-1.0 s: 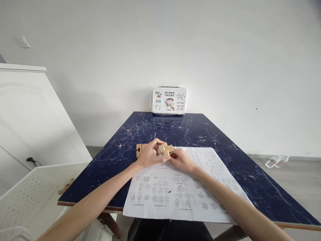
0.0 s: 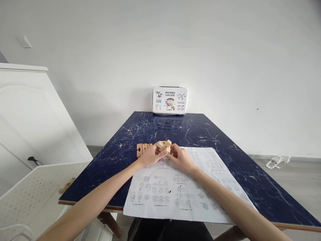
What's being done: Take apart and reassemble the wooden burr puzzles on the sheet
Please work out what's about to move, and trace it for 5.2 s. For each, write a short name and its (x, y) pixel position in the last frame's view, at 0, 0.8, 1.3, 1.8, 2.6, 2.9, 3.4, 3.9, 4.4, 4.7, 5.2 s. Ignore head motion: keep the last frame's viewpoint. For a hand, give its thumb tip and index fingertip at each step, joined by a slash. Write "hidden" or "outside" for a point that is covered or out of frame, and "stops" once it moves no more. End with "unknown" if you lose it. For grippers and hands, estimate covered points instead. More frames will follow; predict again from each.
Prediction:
pale notched wooden block: (165, 149) (161, 162) (161, 162) (161, 162) (161, 161) (163, 156) hidden hidden hidden hidden hidden
pale notched wooden block: (160, 145) (163, 148) (160, 144) (155, 146) (159, 152) (158, 151) (158, 148) stops
pale notched wooden block: (168, 144) (169, 147) (166, 149) (169, 154) (166, 156) (166, 154) hidden hidden hidden hidden hidden
left hand: (169, 151)/(169, 148) (165, 144)/(163, 153) (165, 143)/(165, 147) (162, 142)/(155, 152) (156, 146)/(156, 146) (157, 145)/(158, 145) (159, 155)/(159, 162) stops
right hand: (166, 154)/(169, 153) (169, 147)/(168, 148) (166, 152)/(167, 151) (172, 145)/(173, 151) (162, 168)/(161, 158) (165, 160)/(163, 155) (167, 162)/(172, 165) stops

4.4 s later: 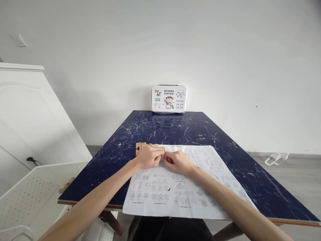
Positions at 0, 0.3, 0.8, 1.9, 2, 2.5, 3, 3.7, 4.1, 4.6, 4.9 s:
flat slotted wooden slat: (144, 145) (144, 145) (144, 145) (144, 145) (144, 145) (144, 145) (144, 145) (144, 145) (144, 145) (144, 154) (146, 152)
left hand: (158, 154)/(159, 161) (158, 154)/(159, 161) (158, 154)/(158, 161) (157, 150)/(159, 156) (155, 146)/(157, 151) (148, 139)/(146, 143) (149, 138)/(145, 146) (152, 140)/(149, 149) (154, 141)/(152, 150) (151, 137)/(146, 151) (149, 135)/(145, 149)

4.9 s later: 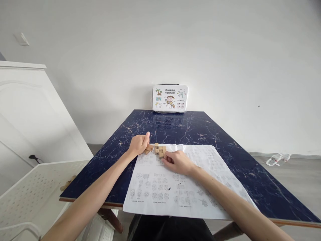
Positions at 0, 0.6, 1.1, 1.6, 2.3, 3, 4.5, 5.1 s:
flat slotted wooden slat: (146, 151) (161, 153) (165, 148) (163, 142) (160, 135) hidden (163, 138) (164, 139)
flat slotted wooden slat with side notch: (149, 147) (163, 149) (166, 140) (175, 136) (163, 144) (167, 143) stops
left hand: (149, 134)/(146, 148) (159, 137)/(161, 150) (160, 137)/(163, 146) (162, 142)/(163, 142) (158, 137)/(156, 138) unknown
right hand: (164, 160)/(171, 163) (166, 148)/(165, 152) (173, 139)/(171, 144) (181, 137)/(182, 141) (164, 149)/(169, 155) (168, 146)/(170, 155) (169, 147)/(173, 155) (168, 147)/(173, 155)

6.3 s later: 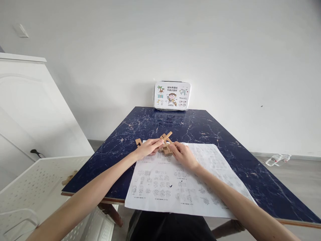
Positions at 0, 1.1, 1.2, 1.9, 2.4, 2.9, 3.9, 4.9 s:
flat slotted wooden slat: (166, 137) (166, 137) (166, 137) (166, 134) (170, 140) (171, 140) (174, 137) (173, 138)
flat slotted wooden slat with side notch: (168, 141) (168, 140) (168, 140) (168, 136) (168, 138) (168, 137) (172, 134) (172, 136)
left hand: (165, 141)/(167, 147) (166, 141)/(162, 149) (165, 141)/(161, 149) (163, 140)/(163, 142) (165, 145)/(163, 147) (165, 145)/(166, 142) (162, 142)/(158, 143) (135, 124)/(137, 132)
right hand: (170, 144)/(176, 154) (170, 145)/(176, 154) (170, 145)/(175, 155) (172, 141)/(174, 149) (171, 142)/(175, 151) (171, 141)/(173, 149) (175, 138)/(175, 145) (174, 138)/(175, 146)

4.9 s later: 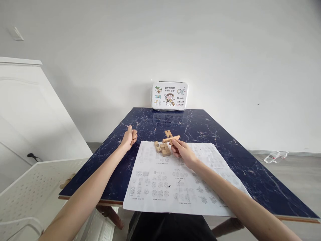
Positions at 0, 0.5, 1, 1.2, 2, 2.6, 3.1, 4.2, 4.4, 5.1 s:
flat slotted wooden slat with side notch: hidden (139, 144) (143, 141) (145, 140) (154, 135) (159, 135) (165, 137) (169, 139) (169, 139) (169, 145)
flat slotted wooden slat: (171, 139) (170, 139) (170, 139) (170, 139) (170, 139) (172, 138) (173, 138) (169, 140) (169, 141) (167, 144)
left hand: (133, 125)/(135, 134) (133, 128)/(136, 131) (152, 134)/(153, 134) (151, 132)/(153, 136) (158, 136)/(160, 135) (160, 137)/(159, 141) (161, 139)/(167, 138) (163, 142)/(164, 137) (163, 142)/(161, 138) (163, 145)/(160, 141)
right hand: (172, 139)/(172, 147) (171, 139)/(173, 147) (170, 139)/(170, 147) (170, 139)/(170, 147) (171, 139)/(173, 147) (173, 138)/(172, 145) (173, 138)/(173, 145) (171, 141)/(176, 149) (171, 142)/(175, 150) (172, 149)/(175, 155)

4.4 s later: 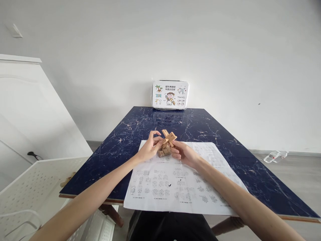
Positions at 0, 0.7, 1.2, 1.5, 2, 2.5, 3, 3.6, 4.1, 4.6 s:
flat slotted wooden slat with side notch: (170, 138) (170, 143) (166, 146) (166, 145) (169, 149) (169, 147) (176, 152) (176, 154) (175, 157) (168, 145)
flat slotted wooden slat: (170, 140) (168, 143) (166, 142) (167, 142) (170, 145) (170, 145) (177, 146) (176, 148) (176, 150) (171, 142)
flat slotted wooden slat with side notch: (167, 135) (167, 137) (172, 140) (172, 146) (174, 147) (175, 148) (181, 151) (181, 151) (180, 153) (174, 148)
left hand: (164, 141)/(162, 137) (164, 143)/(161, 140) (165, 143)/(169, 136) (167, 143)/(170, 144) (169, 146)/(170, 146) (167, 145)/(169, 142) (169, 149)/(172, 149) (170, 149)/(172, 149) (169, 151)/(169, 148) (168, 147)/(168, 133)
right hand: (172, 141)/(176, 149) (173, 148)/(176, 154) (172, 148)/(177, 158) (174, 144)/(182, 158) (176, 136)/(179, 154) (174, 138)/(173, 143) (176, 142)/(170, 144) (175, 144)/(174, 148) (174, 146)/(173, 149) (174, 140)/(171, 142)

